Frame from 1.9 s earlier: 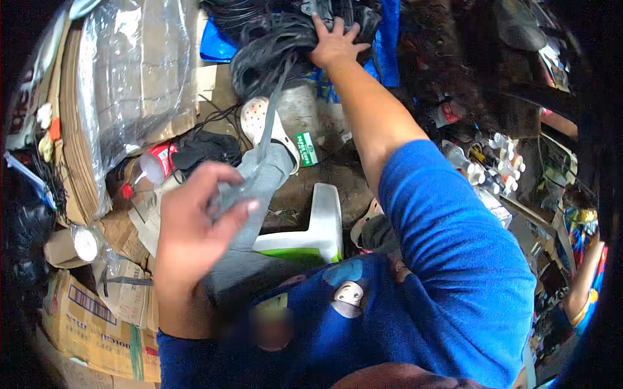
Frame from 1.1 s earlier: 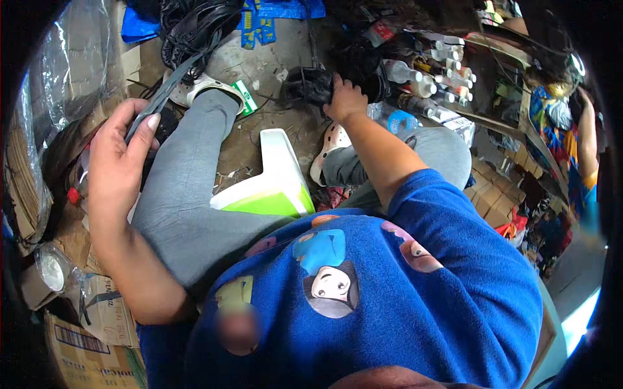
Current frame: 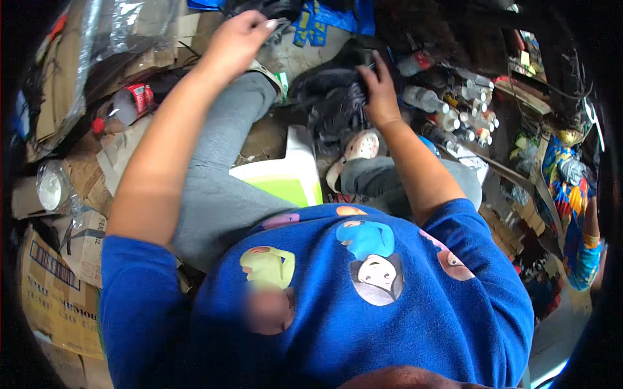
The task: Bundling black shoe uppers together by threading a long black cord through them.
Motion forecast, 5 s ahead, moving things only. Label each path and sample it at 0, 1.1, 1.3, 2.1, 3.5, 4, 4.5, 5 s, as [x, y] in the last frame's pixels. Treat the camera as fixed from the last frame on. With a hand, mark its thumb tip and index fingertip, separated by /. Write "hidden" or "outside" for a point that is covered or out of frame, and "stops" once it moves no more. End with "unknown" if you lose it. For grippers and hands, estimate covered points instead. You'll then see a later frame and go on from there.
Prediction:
long black cord: [275, 27] hidden hidden hidden hidden hidden [288, 46] [296, 51]
stack of black shoe uppers: [336, 97] [321, 74] [314, 91] [317, 89] [322, 85] [326, 88] [329, 80] [303, 59]
left hand: [274, 24]/[264, 29] [296, 69]/[302, 64] [299, 77]/[296, 77] [300, 81]/[299, 79] [306, 58]/[306, 55] [326, 61]/[328, 73] [328, 72]/[303, 66] [307, 82]/[274, 46]
right hand: [369, 96]/[360, 68] [336, 71]/[330, 66] [326, 75]/[316, 77] [321, 82]/[316, 81] [318, 67]/[313, 59] [328, 65]/[317, 71] [320, 57]/[310, 61] [317, 65]/[313, 68]

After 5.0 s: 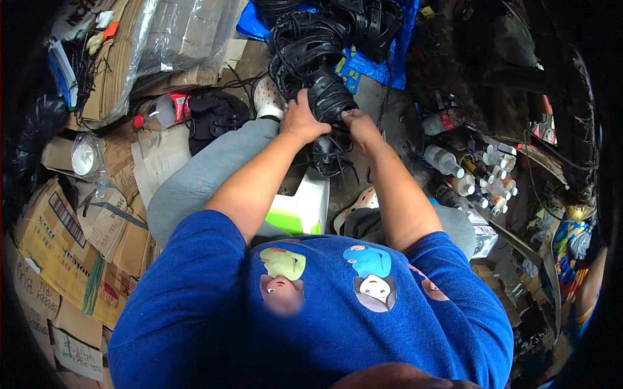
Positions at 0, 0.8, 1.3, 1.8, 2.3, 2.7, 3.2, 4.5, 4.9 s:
long black cord: [322, 97] [333, 107] [323, 97] [322, 100] [333, 106] [320, 102] [319, 110] [316, 100] [315, 100]
stack of black shoe uppers: [329, 105] [295, 58] [291, 49] [245, 79] stops
left hand: [327, 128]/[303, 88] [280, 69]/[280, 43] [278, 72]/[277, 43] [232, 137]/[228, 108] [199, 171]/[211, 168] [169, 155]/[166, 152] [212, 190]/[207, 169] unknown
right hand: [342, 112]/[338, 114] [347, 124]/[349, 124] [345, 120]/[343, 123] [344, 108]/[347, 119] [354, 125]/[357, 131] [337, 116]/[340, 118] [341, 117]/[341, 119] [340, 125]/[341, 121] [334, 127]/[335, 124]

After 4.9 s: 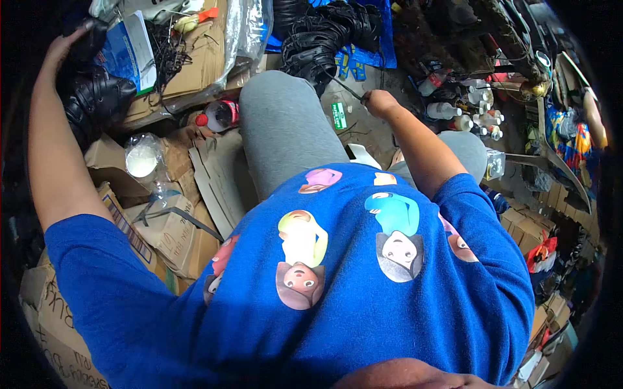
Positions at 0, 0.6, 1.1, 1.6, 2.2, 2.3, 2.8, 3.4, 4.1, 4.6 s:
long black cord: [348, 89] [354, 84] [354, 74] hidden hidden hidden hidden hidden [373, 95] [354, 94]
stack of black shoe uppers: [86, 44] [109, 32] [310, 19] [354, 66] [372, 86] [371, 86] [369, 67] [366, 58] [327, 71] [313, 64]
right hand: [368, 106]/[367, 105] [362, 90]/[365, 87] [361, 72]/[366, 72] [356, 72]/[348, 71] [361, 94]/[354, 95] [362, 95]/[354, 95] [373, 87]/[380, 64] [381, 83]/[363, 65] [329, 90]/[333, 83] [341, 89]/[335, 80]

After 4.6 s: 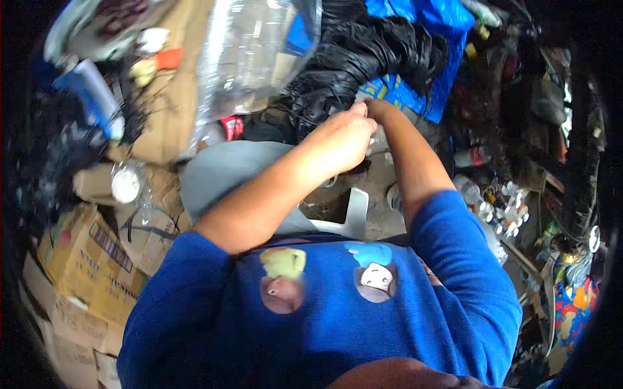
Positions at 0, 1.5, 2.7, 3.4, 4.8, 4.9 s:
stack of black shoe uppers: hidden [44, 163] [350, 133] [378, 140] [354, 136] [353, 136]
left hand: [367, 139]/[365, 135] [45, 162]/[44, 174] [350, 118]/[345, 115] [361, 137]/[363, 126] [381, 173]/[379, 171] [383, 174]/[380, 174]
right hand: [364, 120]/[362, 104] [373, 108]/[385, 109] [371, 118]/[368, 112] [401, 122]/[379, 123] [380, 133]/[365, 120] [368, 131]/[352, 118]

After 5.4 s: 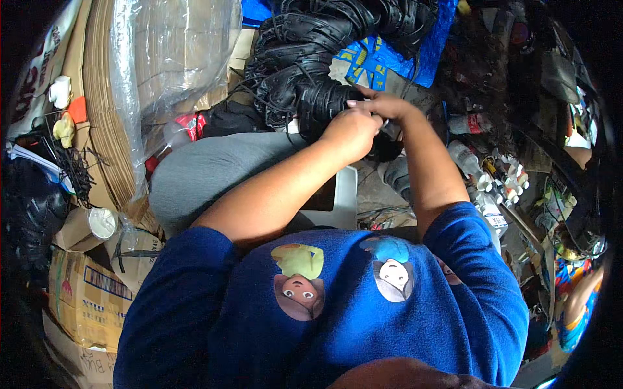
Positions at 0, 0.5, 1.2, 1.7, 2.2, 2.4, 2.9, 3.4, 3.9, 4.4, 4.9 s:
long black cord: [382, 124] [364, 93] [347, 78] [356, 81] hidden hidden hidden hidden hidden hidden hidden
stack of black shoe uppers: [329, 107] [302, 118] [302, 118] [302, 118] hidden hidden hidden hidden hidden hidden hidden
stack of black shoe uppers: [34, 209] [34, 209] [33, 223] [31, 205] [162, 369] [377, 243] [363, 108] [361, 101] [357, 96] [369, 96] [375, 101]
left hand: [373, 130]/[370, 130] [357, 89]/[351, 88] [42, 262]/[45, 266] [20, 226]/[22, 223] outside [391, 226]/[391, 211] [349, 111]/[364, 99] [347, 94]/[340, 86] [343, 77]/[333, 70] [358, 101]/[355, 94] [405, 115]/[402, 109]
right hand: [350, 107]/[355, 86] [354, 97]/[351, 85] [346, 89]/[354, 79] [354, 88]/[363, 83] [353, 79]/[355, 80] [354, 77]/[353, 80] [373, 91]/[362, 91] [376, 91]/[360, 87] [382, 79]/[384, 85] [362, 92]/[382, 71] [388, 89]/[368, 77]

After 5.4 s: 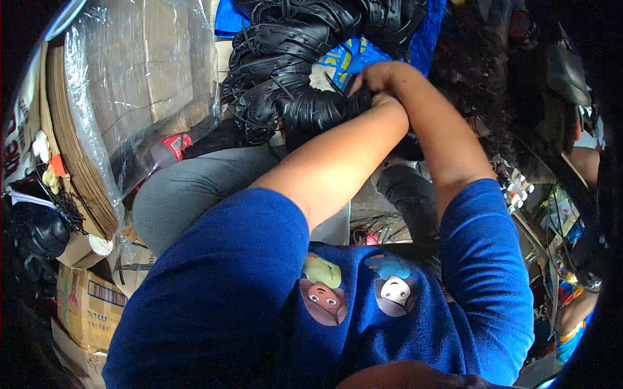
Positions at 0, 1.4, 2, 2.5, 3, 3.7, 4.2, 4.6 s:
long black cord: hidden [362, 101] [346, 101] [413, 156] [411, 63] [422, 56] [421, 62] [419, 67]
large bundle of black shoe uppers: [282, 49] [282, 49] [304, 35] [289, 39] stops
stack of black shoe uppers: [352, 105] [413, 133] [413, 133] [413, 133] hidden hidden hidden hidden
stack of black shoe uppers: [41, 231] [41, 231] [41, 231] [41, 231] [41, 231] [41, 231] [38, 244] hidden
left hand: [399, 115]/[398, 106] [363, 109]/[355, 114] [348, 109]/[338, 107] [402, 154]/[411, 148] [436, 66]/[431, 55] [54, 251]/[38, 269] [38, 251]/[31, 254] unknown
right hand: [368, 93]/[350, 100] [396, 92]/[391, 85] [406, 35]/[414, 26] [412, 68]/[413, 70] [386, 67]/[381, 61] [400, 61]/[388, 60] [377, 54]/[385, 58] [399, 68]/[400, 73]

